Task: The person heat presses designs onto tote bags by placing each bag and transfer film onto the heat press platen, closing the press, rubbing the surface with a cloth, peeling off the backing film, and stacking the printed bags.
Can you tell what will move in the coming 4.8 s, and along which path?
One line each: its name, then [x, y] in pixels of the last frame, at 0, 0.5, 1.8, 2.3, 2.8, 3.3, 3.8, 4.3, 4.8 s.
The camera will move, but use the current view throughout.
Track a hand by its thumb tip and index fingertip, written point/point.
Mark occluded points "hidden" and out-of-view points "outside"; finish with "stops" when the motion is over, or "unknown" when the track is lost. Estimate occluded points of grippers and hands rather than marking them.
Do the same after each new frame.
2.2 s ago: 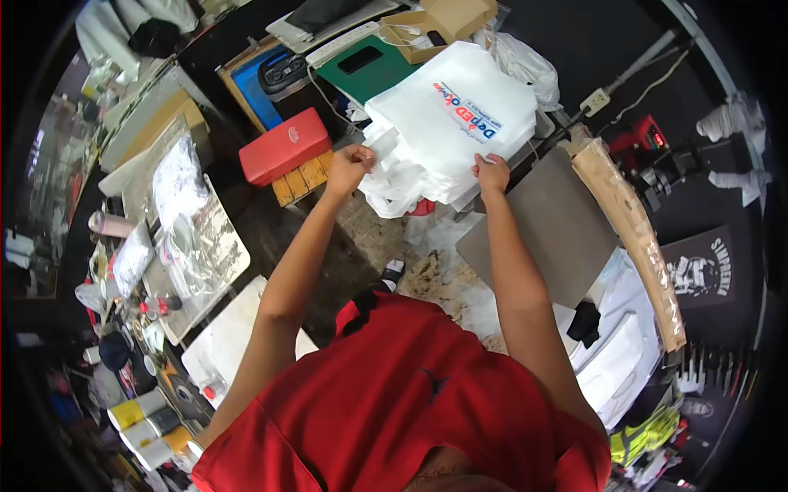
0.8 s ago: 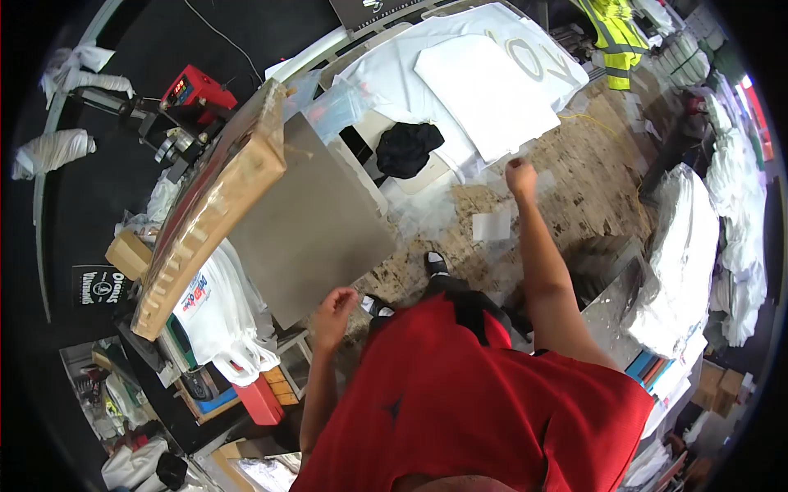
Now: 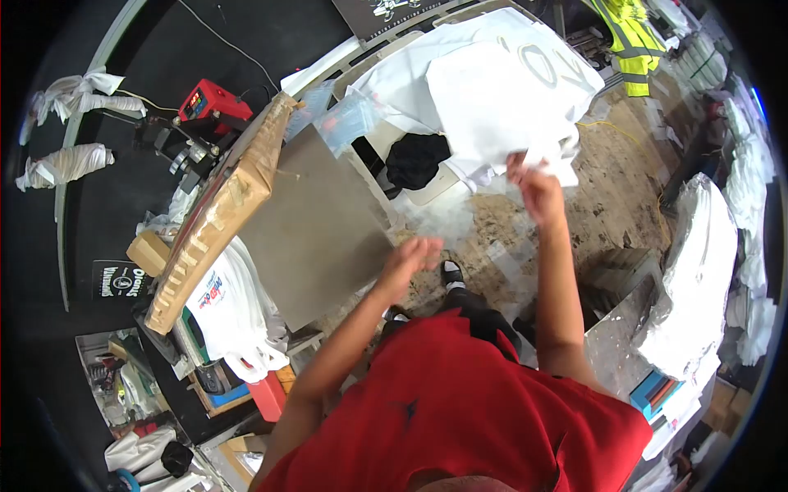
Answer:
plain white tote bag: [502, 113] [419, 220] [305, 257] [305, 258] [306, 257] [311, 256] [331, 253] [317, 218] [314, 214]
bunched black cloth: [415, 161] [415, 161] [415, 161] [415, 161] [415, 161] [415, 161] [415, 161] [448, 118] [469, 114]
left hand: [418, 237]/[436, 240] [379, 234]/[381, 219] [293, 310]/[292, 311] [292, 308]/[292, 310] [293, 307]/[292, 309] [295, 306]/[291, 310] [330, 237]/[308, 220] [332, 220]/[306, 206] [333, 221]/[307, 206]
right hand: [522, 172]/[516, 164] [474, 315]/[459, 298] [370, 257]/[381, 250] [368, 255]/[380, 249] [367, 253]/[379, 250] [368, 254]/[380, 252] [371, 209]/[378, 193] [435, 114]/[433, 91] [346, 127]/[345, 136]

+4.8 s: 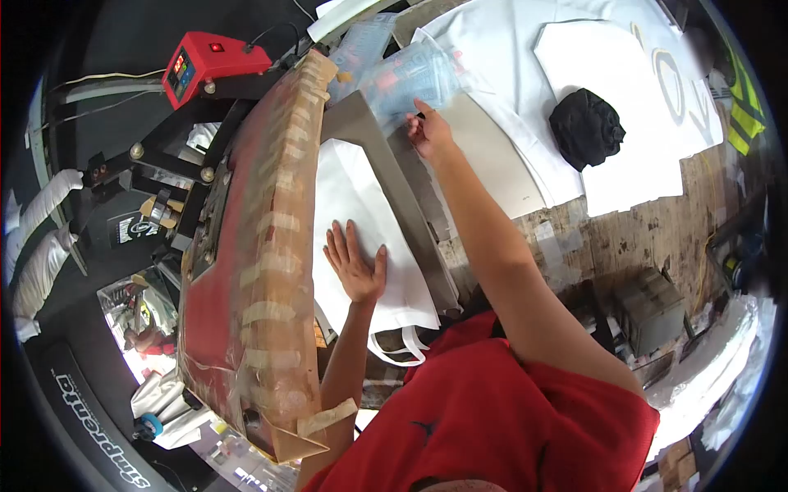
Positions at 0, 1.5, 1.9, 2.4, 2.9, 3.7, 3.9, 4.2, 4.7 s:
plain white tote bag: [359, 240] [347, 238] [352, 235] [350, 230] [350, 236] [369, 273] [353, 286] [334, 288] [334, 288]
stack of bluish transfer films: [411, 84] [463, 152] stops
transfer film with logo: [362, 49] [359, 50] [352, 53] [367, 50] [441, 149] [430, 141] [384, 240] [336, 250] [335, 268]
left hand: [383, 244]/[349, 220] [381, 244]/[349, 220] [382, 244]/[348, 219] [383, 242]/[349, 218] [381, 245]/[352, 221] [380, 255]/[346, 231] [383, 270]/[348, 243] [391, 331]/[371, 304] [362, 312]/[334, 288]
right hand: [412, 98]/[408, 106] [362, 70]/[362, 58] [355, 60]/[358, 50] [354, 65]/[352, 51] [439, 186]/[450, 162] [440, 139]/[447, 122] [385, 240]/[378, 232] [383, 266]/[371, 265] [383, 264]/[372, 268]

